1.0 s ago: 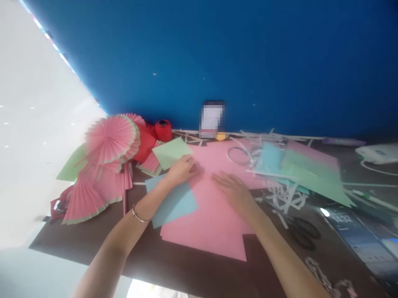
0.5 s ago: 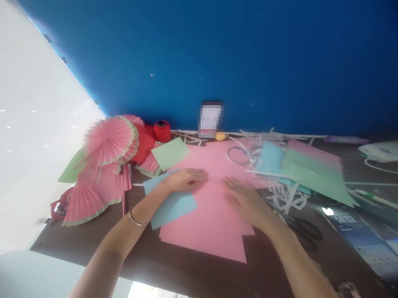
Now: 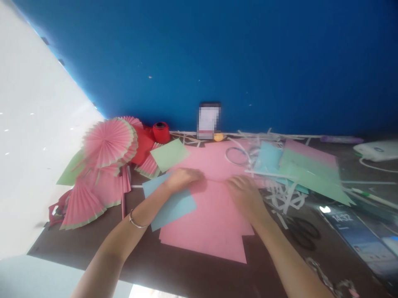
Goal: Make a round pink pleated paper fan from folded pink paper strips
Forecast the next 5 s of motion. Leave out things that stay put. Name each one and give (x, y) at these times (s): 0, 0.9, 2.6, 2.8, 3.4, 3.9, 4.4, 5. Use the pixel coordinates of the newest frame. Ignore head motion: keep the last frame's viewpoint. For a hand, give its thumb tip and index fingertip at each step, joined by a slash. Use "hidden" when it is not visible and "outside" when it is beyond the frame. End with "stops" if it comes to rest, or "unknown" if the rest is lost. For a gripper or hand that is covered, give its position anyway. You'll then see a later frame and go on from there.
right hand: (232, 185)/(224, 184) (226, 184)/(225, 186) (229, 188)/(226, 192) (225, 186)/(226, 192) (231, 186)/(227, 188) (228, 189)/(224, 187) (220, 189)/(222, 181) (218, 183)/(222, 196)

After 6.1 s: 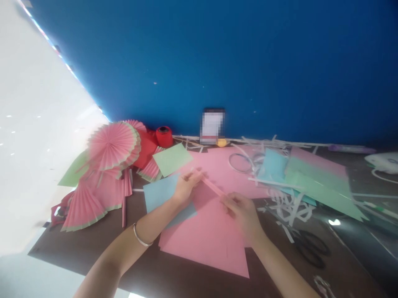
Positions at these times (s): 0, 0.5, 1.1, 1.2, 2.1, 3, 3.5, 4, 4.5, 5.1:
left hand: (202, 173)/(203, 171) (195, 167)/(199, 171) (206, 175)/(205, 178) (204, 174)/(203, 176) (207, 177)/(206, 178) (218, 190)/(215, 187) (214, 185)/(211, 187) (207, 178)/(207, 184) (198, 169)/(198, 172) (191, 164)/(191, 165)
right hand: (222, 195)/(228, 208) (222, 194)/(224, 205) (227, 190)/(230, 203) (229, 190)/(230, 202) (225, 192)/(224, 191) (219, 201)/(223, 203) (217, 198)/(218, 201) (217, 199)/(220, 197) stops

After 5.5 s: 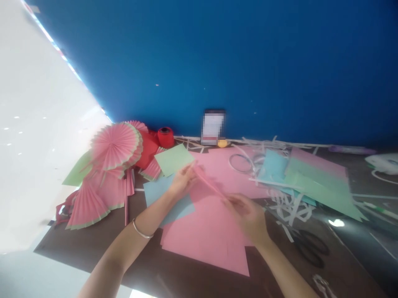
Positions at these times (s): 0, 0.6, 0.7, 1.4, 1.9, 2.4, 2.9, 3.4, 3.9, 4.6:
pink pleated paper strip: (210, 183) (209, 186) (207, 185) (229, 192) (233, 194) (223, 194) (205, 217) (205, 207) (207, 204) (202, 209)
pink pleated paper with green edges: (152, 171) (152, 171) (152, 171) (152, 171) (152, 171) (160, 157) (195, 177) (209, 197) (209, 197) (203, 202)
light green paper square: (174, 159) (174, 159) (174, 159) (174, 156) (187, 159) (194, 164) stops
left hand: (195, 167)/(198, 165) (205, 176)/(207, 175) (203, 174)/(206, 175) (161, 157)/(161, 150) (178, 161)/(176, 166) (159, 166)/(154, 154) (183, 181)/(186, 184) (187, 195)/(201, 199) (198, 210)/(205, 202) (194, 204)/(205, 198)
right hand: (223, 200)/(225, 198) (218, 196)/(221, 197) (217, 195)/(220, 197) (239, 216)/(242, 213) (245, 220)/(247, 217) (237, 218)/(237, 216) (227, 220)/(221, 220) (225, 211)/(212, 207) (225, 206)/(218, 204) (209, 205)/(203, 201)

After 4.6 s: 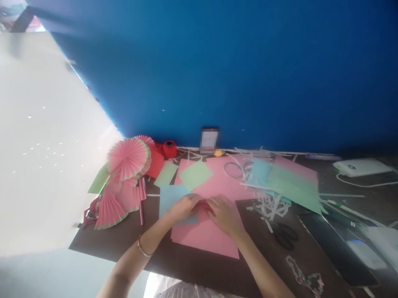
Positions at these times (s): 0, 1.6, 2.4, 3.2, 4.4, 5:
pink pleated paper strip: (203, 209) (202, 211) (198, 197) (205, 207) stops
left hand: (196, 206)/(205, 201) (207, 207)/(209, 214) (200, 197)/(203, 200) (205, 206)/(212, 205) (204, 209)/(212, 209) (205, 206)/(213, 208)

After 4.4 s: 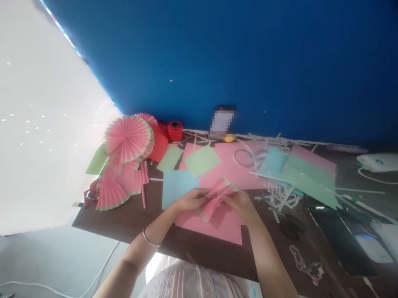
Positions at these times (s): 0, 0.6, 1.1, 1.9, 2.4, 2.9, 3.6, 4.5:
pink pleated paper strip: (213, 197) (214, 196) (214, 196) (218, 198) (215, 186) (217, 187) (206, 175) (208, 176)
pink pleated paper with green edges: (218, 199) (218, 199) (217, 198) (224, 195) (218, 182) (218, 182) (208, 173) (211, 177)
left hand: (211, 198)/(219, 197) (214, 196)/(222, 197) (214, 196)/(220, 199) (214, 203)/(219, 200) (205, 193)/(211, 190) (207, 193)/(212, 194) (202, 183)/(199, 194) (200, 181)/(203, 189)
right hand: (221, 194)/(220, 190) (221, 193)/(220, 185) (220, 191)/(221, 180) (216, 196)/(218, 197) (227, 191)/(232, 188) (229, 190)/(233, 190) (224, 197)/(215, 193) (219, 194)/(211, 193)

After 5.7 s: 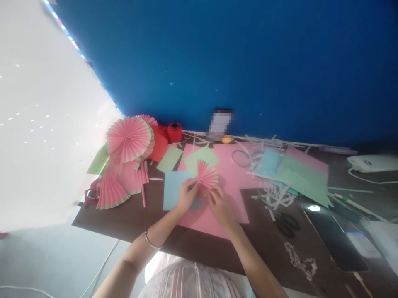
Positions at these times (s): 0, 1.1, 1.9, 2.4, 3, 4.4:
pink pleated paper strip: (206, 177) (206, 184) (204, 184) stops
pink pleated paper with green edges: (208, 180) (206, 192) (203, 198) (202, 198) (201, 198) (199, 194)
left hand: (200, 181)/(203, 186) (198, 190)/(201, 196) (190, 198)/(197, 199) unknown
right hand: (209, 193)/(204, 193) (219, 197)/(210, 195) (217, 197)/(201, 188) (218, 197)/(201, 187) (213, 197)/(201, 188) (213, 196)/(201, 188)

